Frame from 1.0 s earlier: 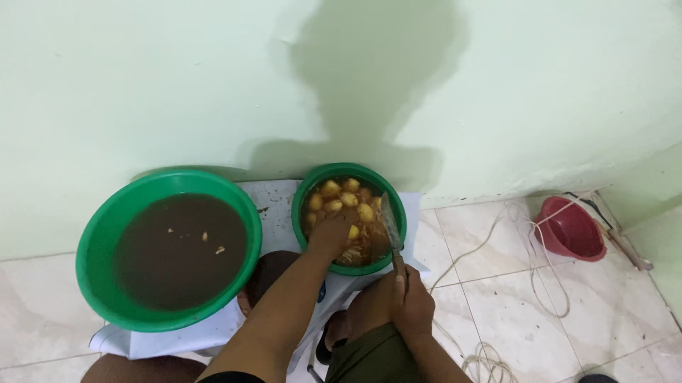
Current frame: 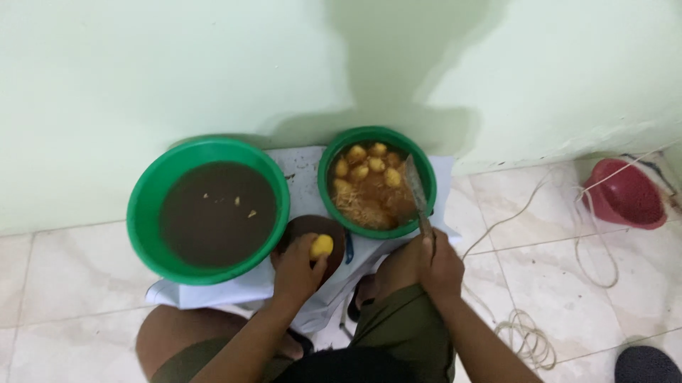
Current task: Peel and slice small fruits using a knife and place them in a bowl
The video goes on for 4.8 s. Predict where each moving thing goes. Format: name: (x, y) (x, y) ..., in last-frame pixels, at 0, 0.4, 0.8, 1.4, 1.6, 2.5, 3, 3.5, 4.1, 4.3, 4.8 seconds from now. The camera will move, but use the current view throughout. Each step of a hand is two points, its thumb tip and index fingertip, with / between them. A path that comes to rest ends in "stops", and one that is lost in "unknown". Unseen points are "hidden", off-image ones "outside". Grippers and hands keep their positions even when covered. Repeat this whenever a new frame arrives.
cleaver-style knife: (419, 201) (426, 204) (367, 248) (348, 265) (340, 269) (330, 269) stops
left hand: (324, 251)/(315, 232) (318, 261)/(308, 234) (320, 263)/(315, 230) (314, 264)/(305, 239) (314, 263)/(304, 239) (315, 260)/(307, 241) (315, 261)/(308, 242) (316, 261)/(308, 240) (317, 261)/(307, 245) stops
right hand: (427, 238)/(431, 231) (439, 241)/(433, 231) (378, 297)/(377, 290) (360, 287)/(350, 293) (356, 287)/(350, 301) (345, 288)/(344, 310) (346, 288)/(345, 308) (347, 286)/(345, 306) (344, 285)/(343, 307) (342, 285)/(343, 307) (341, 281)/(340, 301)

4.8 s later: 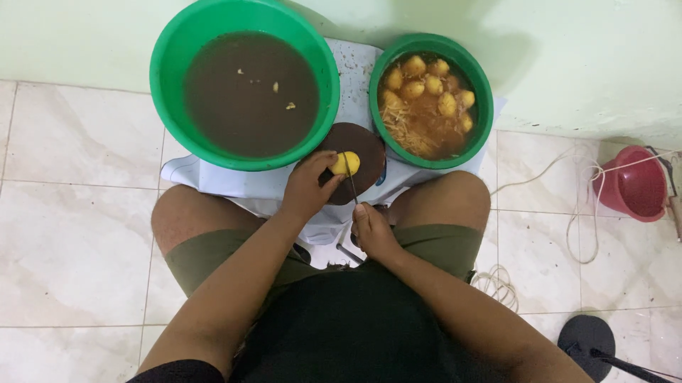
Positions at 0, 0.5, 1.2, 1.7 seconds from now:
cleaver-style knife: (352, 186) (349, 178) (352, 182) (359, 203)
small peeled yellow fruit: (345, 163) (344, 165) (347, 167) (360, 169)
left hand: (341, 176)/(336, 160) (341, 177)/(335, 160) (342, 181)/(336, 163) (385, 161)/(378, 136)

